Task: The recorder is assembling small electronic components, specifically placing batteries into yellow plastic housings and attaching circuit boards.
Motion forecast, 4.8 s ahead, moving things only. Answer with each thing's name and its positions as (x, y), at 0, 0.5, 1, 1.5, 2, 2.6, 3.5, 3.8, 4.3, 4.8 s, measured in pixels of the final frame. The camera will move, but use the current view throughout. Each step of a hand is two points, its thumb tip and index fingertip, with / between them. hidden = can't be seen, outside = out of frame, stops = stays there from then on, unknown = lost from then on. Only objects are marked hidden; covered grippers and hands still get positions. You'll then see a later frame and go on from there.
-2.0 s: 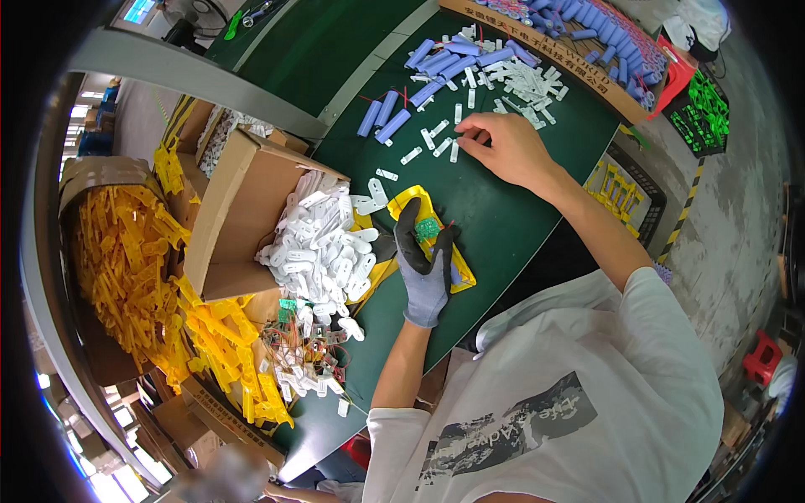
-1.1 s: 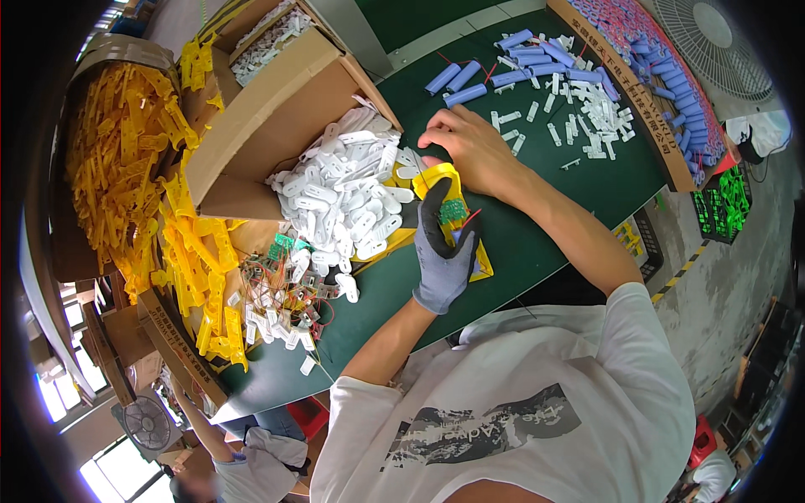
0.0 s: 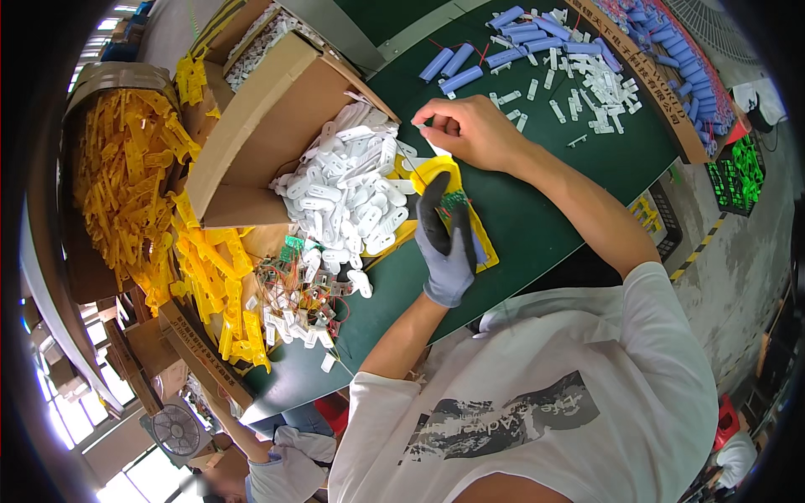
yellow plastic housing with battery and circuit board: (455, 211) (454, 210) (469, 209) (472, 210) (467, 211) (469, 213) (470, 212) (461, 217) (454, 208) (482, 216)
white oval plastic cover: (434, 141) (471, 187) (494, 206) (497, 200) (483, 192) (480, 197) (479, 197) hidden hidden hidden
left hand: (455, 206)/(442, 176) (454, 202)/(442, 174) (470, 198)/(459, 172) (471, 200)/(467, 182) (464, 202)/(459, 186) (468, 203)/(458, 184) (469, 207)/(464, 192) (464, 209)/(461, 193) (429, 200)/(409, 171) (475, 235)/(403, 207)
right hand: (429, 136)/(426, 129) (482, 182)/(488, 175) (503, 200)/(505, 191) (493, 202)/(497, 184) (481, 222)/(472, 182) (484, 217)/(472, 184) (484, 212)/(475, 181) (483, 223)/(465, 187) (517, 247)/(502, 200) (510, 250)/(516, 210)

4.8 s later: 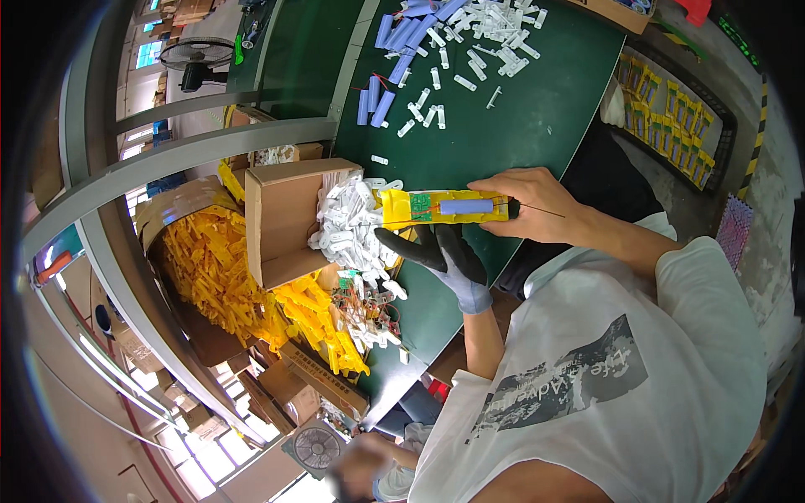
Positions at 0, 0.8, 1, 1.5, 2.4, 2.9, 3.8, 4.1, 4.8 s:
yellow plastic housing with battery and circuit board: (445, 207) (464, 215) (464, 206) (469, 198) (474, 200) (470, 189) (300, 7) (305, 5) (312, 1)
small white plastic switch strip: (493, 97) (493, 97) (493, 97) (495, 98) (500, 171) (500, 155) hidden hidden hidden
left hand: (438, 227)/(378, 229) (486, 254)/(477, 250) (507, 252)/(493, 240) (510, 199)/(485, 170) (521, 199)/(492, 171) (522, 197)/(494, 173) (609, 235)/(622, 205) (652, 235)/(659, 210) (615, 232)/(623, 206)
right hand: (487, 224)/(476, 187) (505, 223)/(483, 190) (509, 191)/(472, 171) (492, 93)/(500, 83) (508, 164)/(508, 161) (518, 162)/(483, 138) (317, 16)/outside (314, 13)/outside (359, 52)/(356, 46)

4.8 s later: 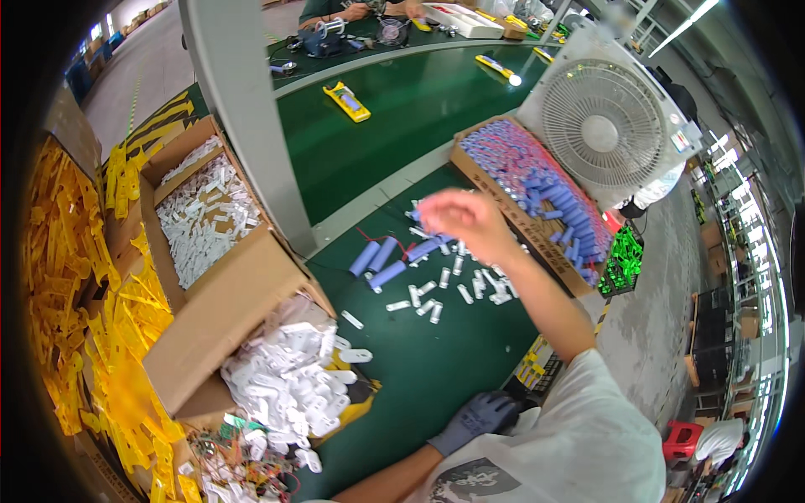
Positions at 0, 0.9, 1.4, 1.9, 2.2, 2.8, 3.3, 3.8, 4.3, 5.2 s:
yellow plastic housing: hidden hidden hidden (156, 438) (379, 445) (444, 398) stops
green circuit board wired to a white piece: hidden (208, 398) (208, 398) (208, 398) (208, 398) (208, 398) (210, 396) (114, 435) (366, 381) (352, 385)
left hand: (502, 420)/(513, 402) (148, 398)/(138, 390) (195, 367)/(171, 355) (160, 432)/(140, 428) (340, 453)/(320, 440) (404, 419)/(385, 398) (219, 409)/(201, 396) (152, 493)/(123, 483) (415, 426)/(394, 421) (366, 400)/(361, 392)
right hand: (429, 219)/(419, 208) (452, 381)/(451, 375) (450, 376)/(451, 369) (443, 378)/(434, 368) (386, 283)/(380, 267) (358, 271)/(348, 260) (368, 271)/(362, 258) (377, 269)/(372, 257) (437, 400)/(397, 398) (494, 415)/(494, 402)

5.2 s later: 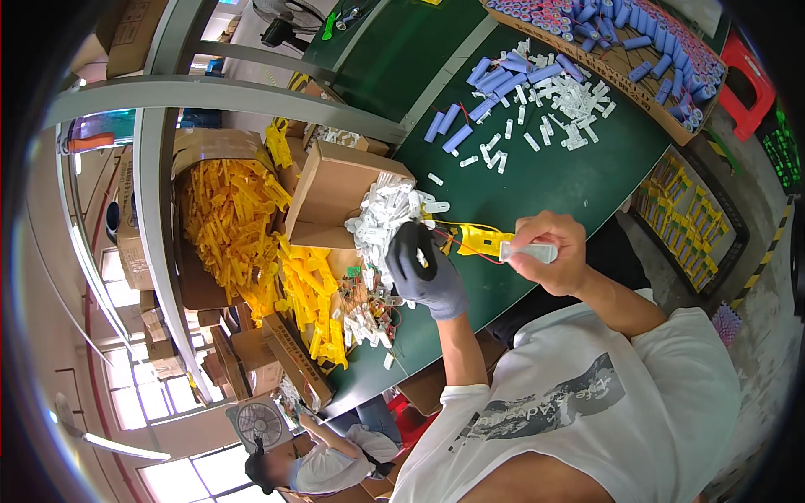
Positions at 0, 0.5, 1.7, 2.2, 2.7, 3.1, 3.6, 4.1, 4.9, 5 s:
yellow plastic housing: (491, 241) (491, 241) (510, 243) (516, 229) (527, 223) (524, 209) (529, 215) (528, 227) (507, 217) (507, 217)
green circuit board wired to a white piece: (430, 230) (544, 318) (481, 248) (500, 224) (510, 225) (515, 216) (518, 218) (522, 222) (512, 187) (510, 186)
left hand: (420, 238)/(404, 228) (529, 330)/(524, 314) (479, 245)/(487, 236) (498, 247)/(504, 206) (509, 242)/(504, 208) (509, 236)/(501, 198) (509, 240)/(503, 201) (510, 242)/(513, 207) (487, 204)/(456, 169) (478, 204)/(455, 179)
right hand: (507, 263)/(508, 248) (526, 204)/(521, 204) (544, 251)/(553, 239) (544, 234)/(558, 231) (560, 234)/(560, 216) (575, 218)/(561, 193) (586, 194)/(553, 187) (557, 205)/(556, 188) (511, 199)/(509, 185) (511, 196)/(509, 182)

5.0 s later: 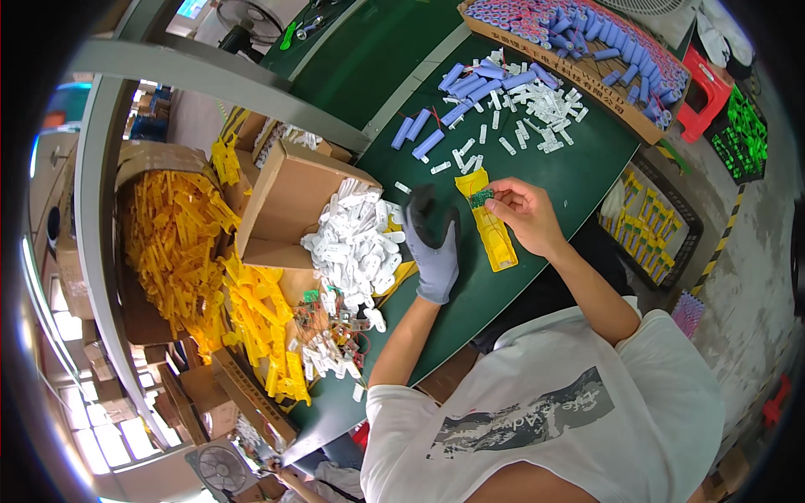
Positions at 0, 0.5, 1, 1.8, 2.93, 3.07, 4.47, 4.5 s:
yellow plastic housing: (488, 221) (488, 221) (488, 221) (488, 221) (481, 221) (465, 223) stops
green circuit board wired to a white piece: (481, 197) (459, 217) (450, 221) (456, 222) (479, 196) (468, 200) stops
left hand: (452, 216)/(428, 189) (467, 221)/(458, 209) (459, 225)/(448, 215) (465, 225)/(454, 217) (471, 225)/(448, 192) (457, 217)/(442, 188) (448, 211)/(450, 192) (447, 211)/(450, 192)
right hand: (487, 205)/(484, 192) (483, 234)/(477, 214) (483, 233)/(481, 215) (481, 242)/(483, 222) (490, 196)/(488, 190) (482, 198)/(478, 192) stops

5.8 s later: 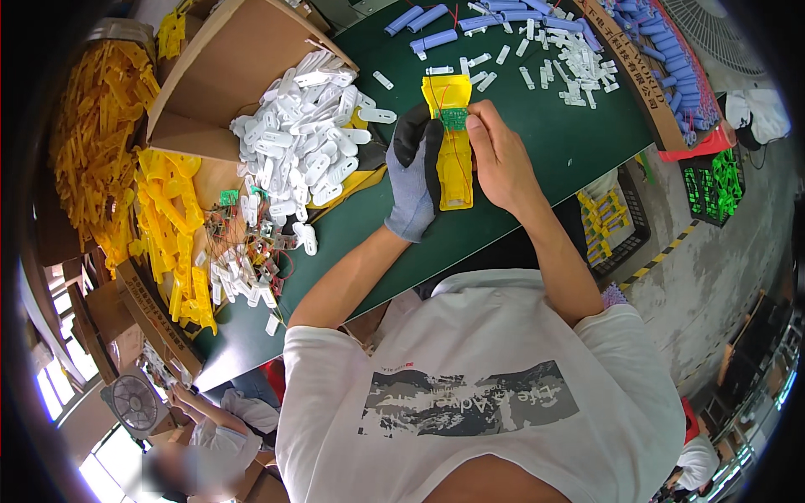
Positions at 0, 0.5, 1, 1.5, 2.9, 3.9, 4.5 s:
yellow plastic housing: (453, 143) (450, 143) (450, 143) (431, 157) (397, 145) (384, 143) (380, 146)
green circuit board wired to a white piece: (454, 119) (451, 120) (447, 120) (431, 136) (389, 131) (379, 124) hidden
purple cylindrical battery: (434, 40) (434, 40) (429, 42) (495, 110) (479, 149) (479, 149) hidden
white oval plastic cover: hidden hidden hidden hidden (408, 51) (395, 113) (382, 122)
left hand: (435, 125)/(434, 108) (430, 129)/(431, 108) (424, 120)/(408, 92) (416, 133)/(396, 105) (376, 133)/(342, 107) (365, 134)/(356, 113) (375, 133)/(359, 120)
right hand: (470, 121)/(466, 126) (466, 120)/(467, 122) (429, 40)/(429, 30) (501, 111)/(507, 96) (404, 75)/(396, 53) (390, 132)/(387, 116) (391, 140)/(372, 112)

